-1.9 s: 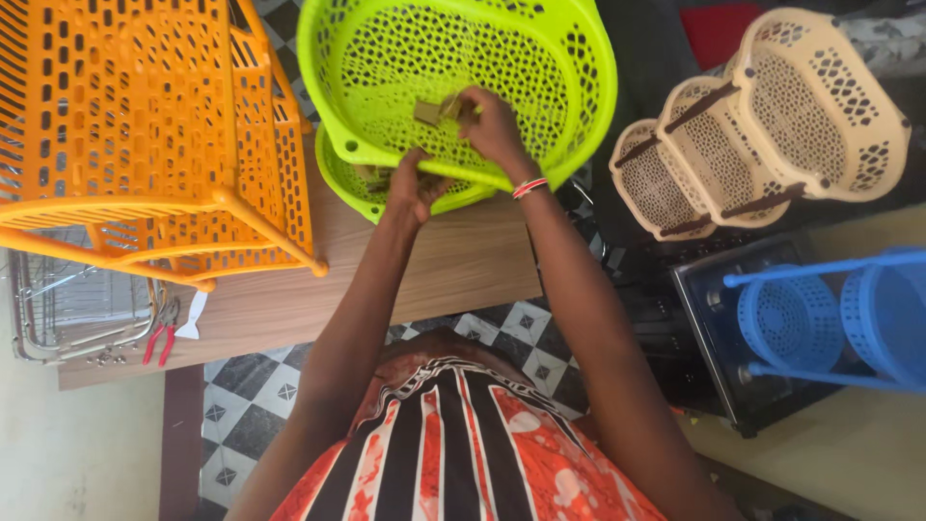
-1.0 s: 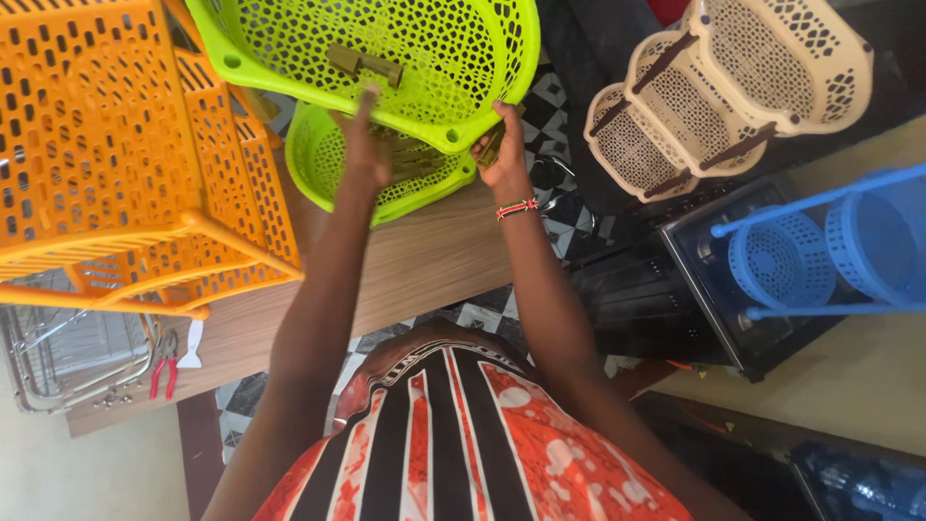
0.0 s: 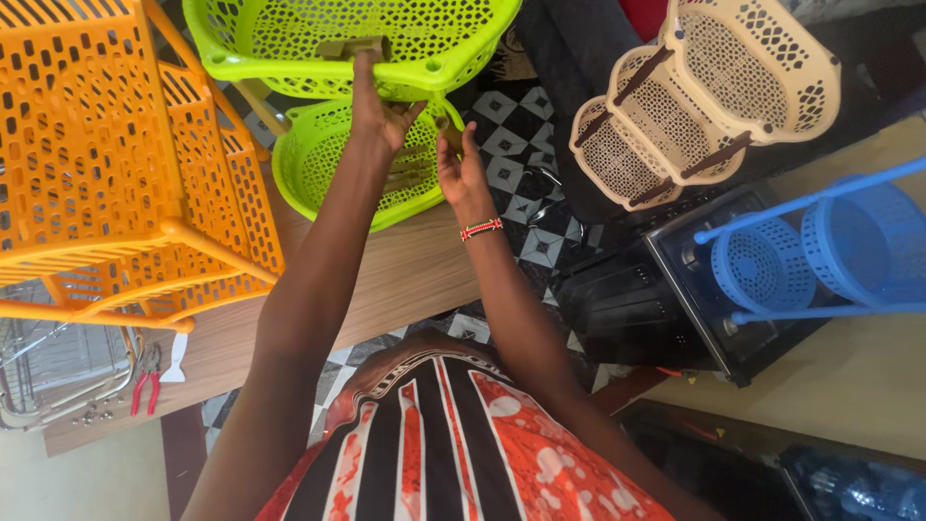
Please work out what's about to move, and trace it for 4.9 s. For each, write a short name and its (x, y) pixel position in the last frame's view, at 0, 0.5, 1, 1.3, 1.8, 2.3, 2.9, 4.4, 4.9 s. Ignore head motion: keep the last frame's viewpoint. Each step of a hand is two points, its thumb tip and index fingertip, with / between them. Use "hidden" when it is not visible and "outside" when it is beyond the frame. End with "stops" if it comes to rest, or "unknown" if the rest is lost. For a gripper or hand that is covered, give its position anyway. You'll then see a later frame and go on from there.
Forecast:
lime green perforated basket: (354, 22) (376, 17) (379, 18) (374, 26) (366, 37) (357, 65) (362, 93) (427, 96) (424, 102)
short olive plastic leg: (450, 136) (460, 118) (461, 126) (458, 134) (454, 147) (439, 173) (404, 208) hidden hidden
short olive plastic leg: (354, 49) (370, 42) (372, 56) (370, 62) (364, 72) (355, 99) (346, 116) (440, 135) (438, 140)
left hand: (364, 53)/(384, 60) (392, 46)/(404, 55) (383, 58)/(405, 61) (396, 68)/(406, 73) (397, 92)/(402, 91) (390, 118)/(394, 117) (360, 152)/(376, 151) (414, 192)/(402, 180) (399, 203)/(382, 179)
right hand: (473, 123)/(453, 126) (482, 113)/(459, 113) (481, 119)/(458, 119) (479, 118)/(456, 116) (472, 132)/(452, 139) (460, 137)/(448, 148) (476, 148)/(464, 149) (475, 129)/(473, 120) (432, 164)/(436, 155)

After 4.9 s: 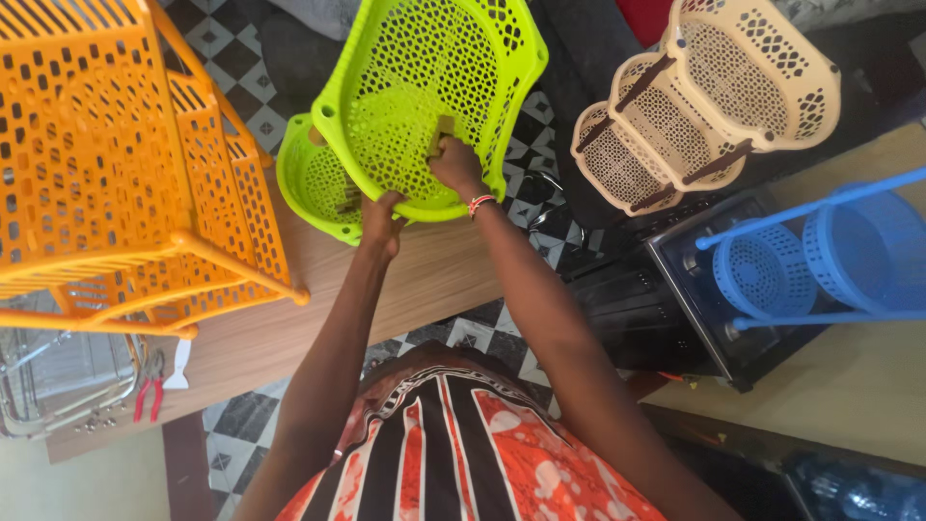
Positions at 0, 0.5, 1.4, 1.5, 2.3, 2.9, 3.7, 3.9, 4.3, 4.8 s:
lime green perforated basket: (427, 98) (381, 78) (395, 18) (401, 20) (412, 31) (418, 40) (441, 68) (454, 108) (439, 206) (421, 303)
short olive plastic leg: (441, 136) (518, 84) (501, 134) (484, 136) (467, 128) (467, 129) (474, 181) (463, 223) hidden hidden
left hand: (403, 200)/(385, 176) (354, 160)/(360, 155) (312, 85)/(342, 91) (310, 72)/(345, 82) (322, 71)/(358, 86) (339, 82)/(363, 93) (367, 118)/(385, 118) (363, 152)/(381, 149) (341, 236)/(353, 229) (325, 341)/(336, 329)
right hand: (435, 161)/(439, 152) (514, 115)/(511, 107) (504, 138)/(497, 137) (485, 151)/(487, 138) (456, 137)/(457, 134) (458, 132)/(457, 131) (516, 137)/(489, 129) (575, 138)/(580, 140) (545, 186)/(557, 173) (534, 279)/(532, 272)

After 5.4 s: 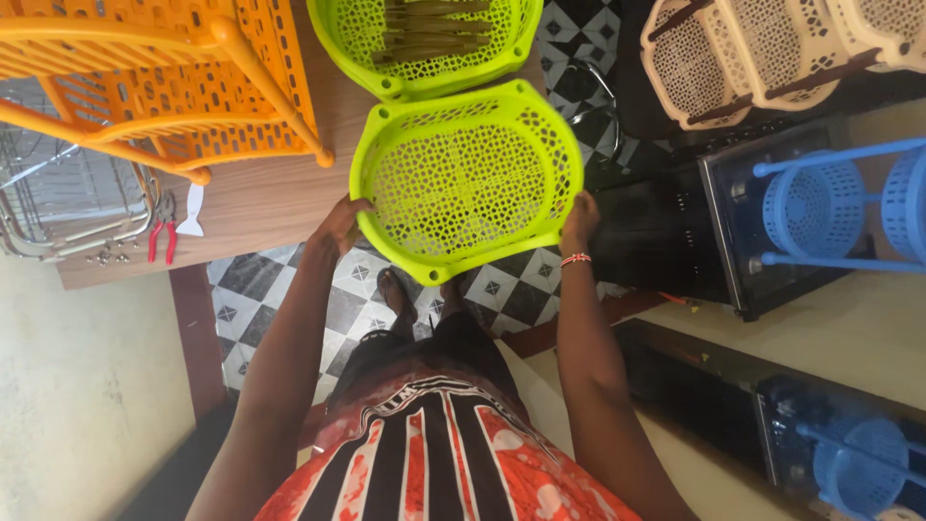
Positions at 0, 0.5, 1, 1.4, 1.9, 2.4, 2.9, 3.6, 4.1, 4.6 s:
lime green perforated basket: (466, 182) (450, 177) (428, 200) (421, 198) (418, 189) (419, 176) (420, 173) (419, 162) (418, 157) (425, 139)
lime green perforated basket: (425, 26) (425, 26) (411, 17) (416, 3) outside (462, 1) (461, 4) (456, 8) (454, 37) (457, 19)
bunch of long olive plastic posts: (434, 29) (434, 29) (419, 38) (424, 31) outside (461, 37) (461, 35) (460, 34) (460, 35) (461, 27)
left hand: (372, 208)/(377, 189) (363, 205)/(368, 192) (338, 230)/(346, 225) (328, 226)/(334, 223) (327, 225)/(335, 219) (321, 187)/(323, 178) (321, 167)/(308, 165) (326, 180)/(327, 164) (357, 170)/(357, 156) (342, 177)/(347, 154)
right hand: (579, 188)/(576, 182) (567, 137)/(571, 135) (486, 54)/(492, 62) (500, 45)/(501, 49) (533, 26)/(535, 30) (523, 54)/(519, 60) (525, 47)/(517, 67) (546, 71)/(546, 83) (543, 106)/(546, 99) (530, 150)/(535, 139)

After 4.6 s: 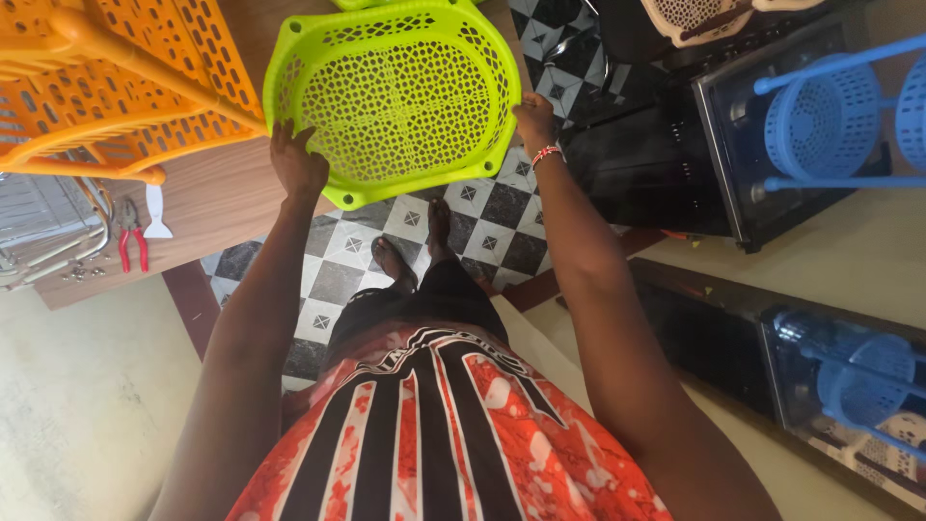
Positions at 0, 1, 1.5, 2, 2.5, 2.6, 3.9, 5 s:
lime green perforated basket: (394, 101) (397, 87) (395, 99) (369, 87) stops
bunch of long olive plastic posts: outside outside outside outside outside outside outside (294, 53)
left hand: (310, 154)/(311, 128) (318, 65)/(301, 35) (333, 46)/(310, 26) (322, 47)/(305, 14) (327, 30)/(323, 9) (343, 17)/outside outside/(399, 0) (320, 60)/(307, 41)
right hand: (510, 100)/(515, 87) outside outside outside outside outside outside outside

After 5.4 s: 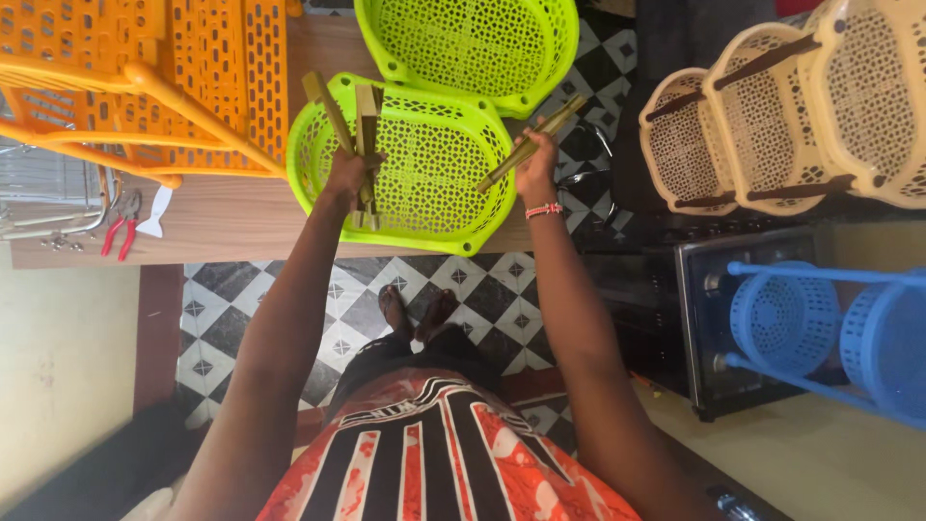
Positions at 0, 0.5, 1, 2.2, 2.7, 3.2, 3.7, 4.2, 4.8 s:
long olive plastic post: (531, 143) (551, 189) (572, 225) (555, 200) (541, 204) stops
long olive plastic post: hidden hidden hidden hidden (442, 164) (436, 167) (418, 179) (394, 176) (378, 186)
long olive plastic post: hidden hidden hidden hidden hidden (373, 173) (378, 179) (376, 178) (405, 139)
bunch of long olive plastic posts: (352, 145) (391, 168) (440, 180) (427, 171) (423, 145) (363, 154) (365, 159) (362, 159) (395, 119)
left hand: (383, 162)/(375, 156) (413, 183)/(404, 169) (433, 201)/(430, 180) (426, 202)/(420, 181) (422, 200)/(406, 163) (367, 197)/(359, 184) (376, 205)/(373, 192) (374, 206)/(371, 192) (395, 158)/(391, 144)
right hand: (535, 134)/(542, 117) (553, 183)/(563, 182) (556, 218)/(582, 217) (514, 216)/(551, 215) (419, 173)/(432, 170) (443, 175)/(468, 161) (424, 189)/(449, 174) (395, 188)/(420, 164) (426, 192)/(429, 152)

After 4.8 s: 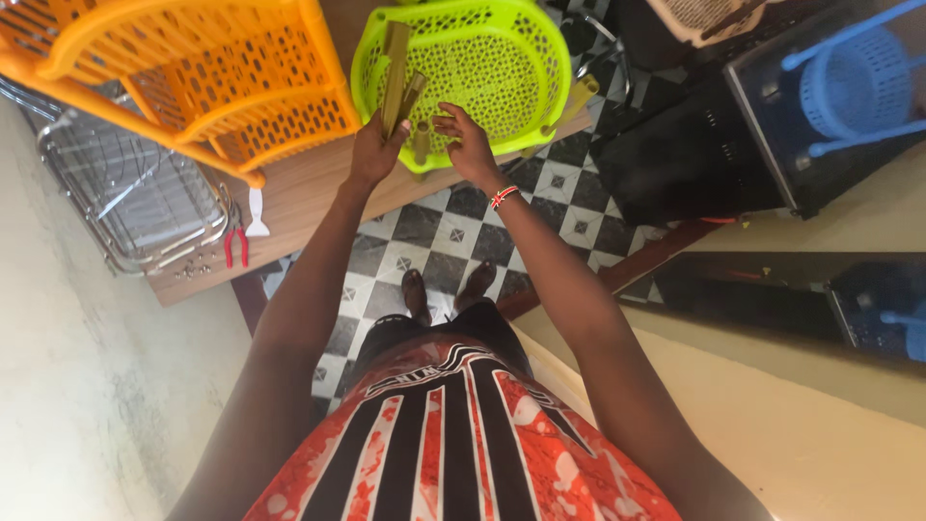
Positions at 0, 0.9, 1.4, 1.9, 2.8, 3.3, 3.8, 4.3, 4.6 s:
lime green perforated basket: (463, 81) (463, 81) (463, 81) (463, 81) (463, 81) (451, 97) stops
long olive plastic post: (409, 101) outside outside outside outside outside stops
bunch of long olive plastic posts: (394, 84) outside outside outside outside outside outside outside outside
left hand: (408, 123)/(399, 112) outside outside (457, 11)/(445, 9) outside (363, 69)/(328, 29) (356, 99)/(340, 68) stops
right hand: (449, 147)/(438, 104) outside outside outside outside outside outside outside outside

